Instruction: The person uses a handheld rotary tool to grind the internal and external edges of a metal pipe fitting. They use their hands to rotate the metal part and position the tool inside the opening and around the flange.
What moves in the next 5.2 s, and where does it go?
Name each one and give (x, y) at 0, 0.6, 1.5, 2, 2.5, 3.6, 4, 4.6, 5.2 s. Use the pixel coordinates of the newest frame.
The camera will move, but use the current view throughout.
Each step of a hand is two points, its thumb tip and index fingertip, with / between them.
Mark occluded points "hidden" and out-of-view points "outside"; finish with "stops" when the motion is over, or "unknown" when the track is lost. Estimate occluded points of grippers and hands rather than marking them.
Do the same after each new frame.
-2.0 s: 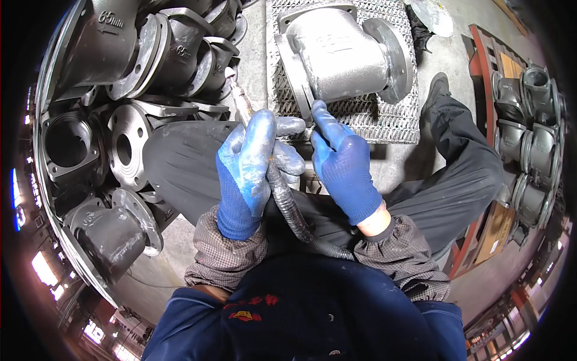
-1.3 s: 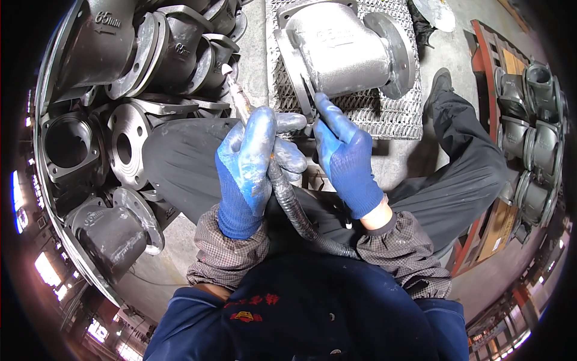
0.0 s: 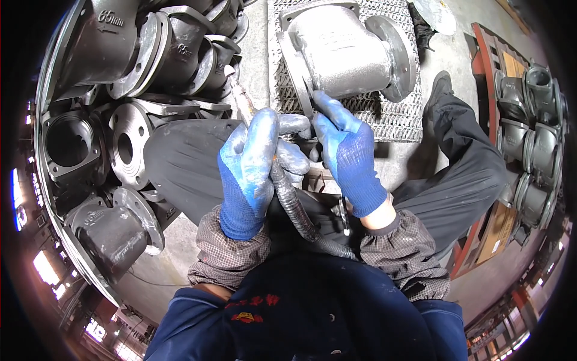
rotary grinder with hose: (268, 152) (282, 131) (422, 93) (323, 168) (283, 167) (264, 173) (266, 171) (281, 163) (455, 77)
thin flat metal scraper: (325, 135) (351, 122) (447, 108) (369, 158) (372, 128) (324, 110) (322, 106) (372, 120) (472, 73)
left hand: (267, 115)/(296, 120) (290, 101)/(282, 89) (306, 32)/(281, 20) (329, 132)/(345, 122) (285, 131)/(315, 121) (258, 133)/(297, 122) (257, 132)/(298, 122) (272, 114)/(297, 111) (333, 167)/(304, 169)
right hand: (315, 117)/(314, 99) (319, 139)/(309, 138) (427, 98)/(408, 80) (348, 162)/(333, 148) (383, 142)/(371, 124) (331, 129)/(328, 101) (327, 125)/(326, 98) (351, 130)/(337, 120) (459, 69)/(436, 46)

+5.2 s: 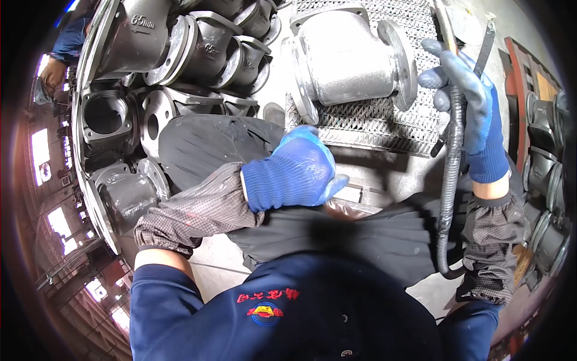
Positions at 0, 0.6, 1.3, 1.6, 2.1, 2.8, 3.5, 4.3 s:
flanged metal pipe fitting: (347, 61) (345, 62) (345, 86) (345, 88) (340, 89) (336, 90) (336, 90) (375, 81)
rotary grinder with hose: (455, 81) (415, 101) (422, 87) (442, 87) (327, 155) (311, 135) (315, 130) (323, 122)
thin flat metal scraper: (475, 77) (427, 68) (427, 55) (460, 75) (331, 141) (334, 130) (338, 123) (428, 39)
left hand: (331, 170)/(304, 167) (274, 61)/(297, 57) (276, 38)/(308, 36) (279, 41)/(306, 37) (293, 71)/(293, 44) (279, 78)/(283, 72) (318, 104)/(346, 118) (315, 90)/(345, 119)
right hand: (458, 71)/(435, 48) (408, 59)/(402, 59) (410, 52)/(397, 50) (437, 62)/(429, 66) (318, 153)/(316, 148) (307, 124)/(303, 127) (308, 141)/(311, 133) (415, 49)/(419, 49)

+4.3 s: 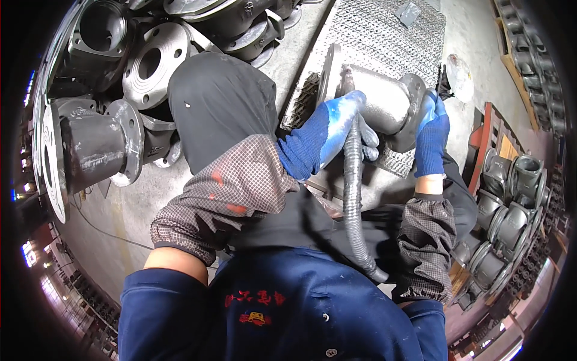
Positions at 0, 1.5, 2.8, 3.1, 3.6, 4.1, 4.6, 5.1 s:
flanged metal pipe fitting: (376, 101) (374, 97) (374, 97) (374, 97) (374, 97) (374, 97) (374, 97) (396, 87)
rotary grinder with hose: (352, 122) (359, 109) (370, 165) (390, 142) (393, 135) (402, 135) (423, 172) (423, 172)
thin flat metal scraper: (439, 88) (398, 159) (370, 235) (396, 204) (429, 165) (400, 152) (429, 124) (449, 104)
left hand: (359, 92)/(368, 125) (353, 78)/(374, 98) (387, 142)/(394, 161) (406, 120)/(410, 151) (414, 117)/(425, 148) (420, 146)/(419, 147) (318, 39)/(323, 50) (357, 39)/(366, 42)
right hand: (427, 92)/(427, 91) (388, 150)/(397, 98) (367, 213)/(392, 183) (392, 191)/(418, 163) (424, 159)/(383, 162) (397, 160)/(401, 153) (456, 113)/(443, 109) (437, 99)/(427, 88)

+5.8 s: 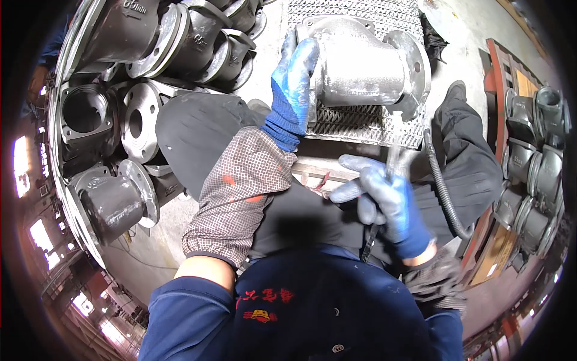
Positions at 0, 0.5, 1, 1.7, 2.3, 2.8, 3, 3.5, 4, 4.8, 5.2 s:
flanged metal pipe fitting: (361, 69) (364, 68) (363, 66) (363, 66) (370, 67) (366, 64) (365, 63) (366, 64) (357, 62) stops
thin flat metal scraper: (390, 171) (343, 109) (323, 97) (326, 97) (330, 88) (327, 92) (329, 93) hidden hidden (416, 70) (417, 76)
left hand: (312, 53)/(321, 41) (301, 42)/(310, 40) (300, 38)/(305, 31) (300, 41)/(301, 29) (316, 59)/(307, 32) (302, 43)/(310, 28) (300, 42)/(308, 27) (296, 33)/(307, 23) (303, 33)/(274, 15) (308, 97)/(292, 80) (299, 93)/(293, 71)
right hand: (370, 168)/(349, 168) (351, 148)/(355, 116) (326, 136)/(330, 106) (333, 142)/(336, 104) (335, 129)/(335, 94) (331, 127)/(332, 97) (334, 126)/(336, 96) (447, 35)/(447, 21) (408, 30)/(410, 21) (413, 43)/(405, 41) (416, 54)/(405, 48)

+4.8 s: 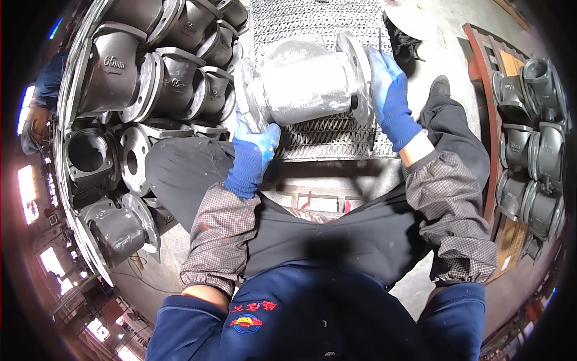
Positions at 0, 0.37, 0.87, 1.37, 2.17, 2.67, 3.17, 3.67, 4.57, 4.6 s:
flanged metal pipe fitting: (305, 83) (303, 87) (308, 81) (310, 83) (308, 82) (310, 81) (319, 80) (309, 74) (303, 60) (301, 58)
thin flat metal scraper: (379, 77) (378, 84) (405, 80) (383, 68) (386, 58) (385, 56) (401, 34) hidden hidden hidden
left hand: (277, 124)/(261, 110) (264, 123)/(259, 103) (252, 57)/(255, 49) (271, 50)/(268, 39) (268, 48)/(269, 38) (268, 51)/(269, 44) (269, 56)/(269, 51) (263, 64)/(243, 43) (324, 126)/(336, 126) (318, 108)/(332, 105)
right hand: (369, 50)/(364, 50) (371, 61)/(362, 57) (399, 73)/(383, 71) (380, 63)/(357, 73) (380, 68)/(363, 72) (373, 67)/(360, 78) (405, 43)/(388, 42) (378, 63)/(366, 52) (359, 37)/(354, 34) (360, 32)/(353, 34)

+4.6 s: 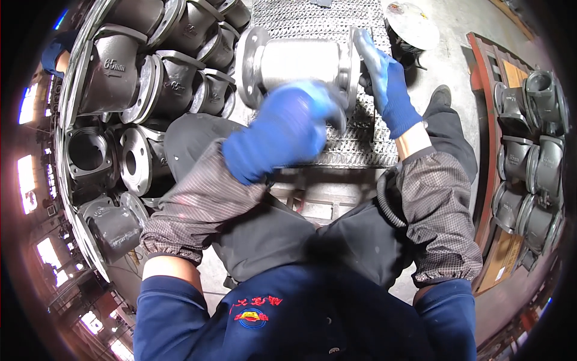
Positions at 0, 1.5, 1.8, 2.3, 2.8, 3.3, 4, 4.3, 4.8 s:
flanged metal pipe fitting: (300, 65) (307, 86) (295, 99) (284, 95) (301, 79) (293, 110) (277, 94) (279, 94) (282, 96)
thin flat metal scraper: hidden (389, 70) (384, 76) (358, 126) (371, 118) (362, 144) (352, 117) (361, 116) (373, 114)
left hand: (313, 118)/(328, 115) (245, 73)/(253, 66) (233, 77)/(248, 78) (218, 70)/(230, 60) (230, 48)/(254, 49) (237, 64)/(240, 46) (224, 50)/(231, 44) (226, 51)/(231, 45) (232, 67)/(229, 44)
right hand: (360, 41)/(354, 41) (373, 53)/(364, 59) (364, 69)/(352, 71) (349, 50)/(339, 53) (372, 50)/(360, 54) (364, 60)/(343, 65) (341, 45)/(328, 51) (347, 53)/(347, 76) (354, 71)/(347, 81)

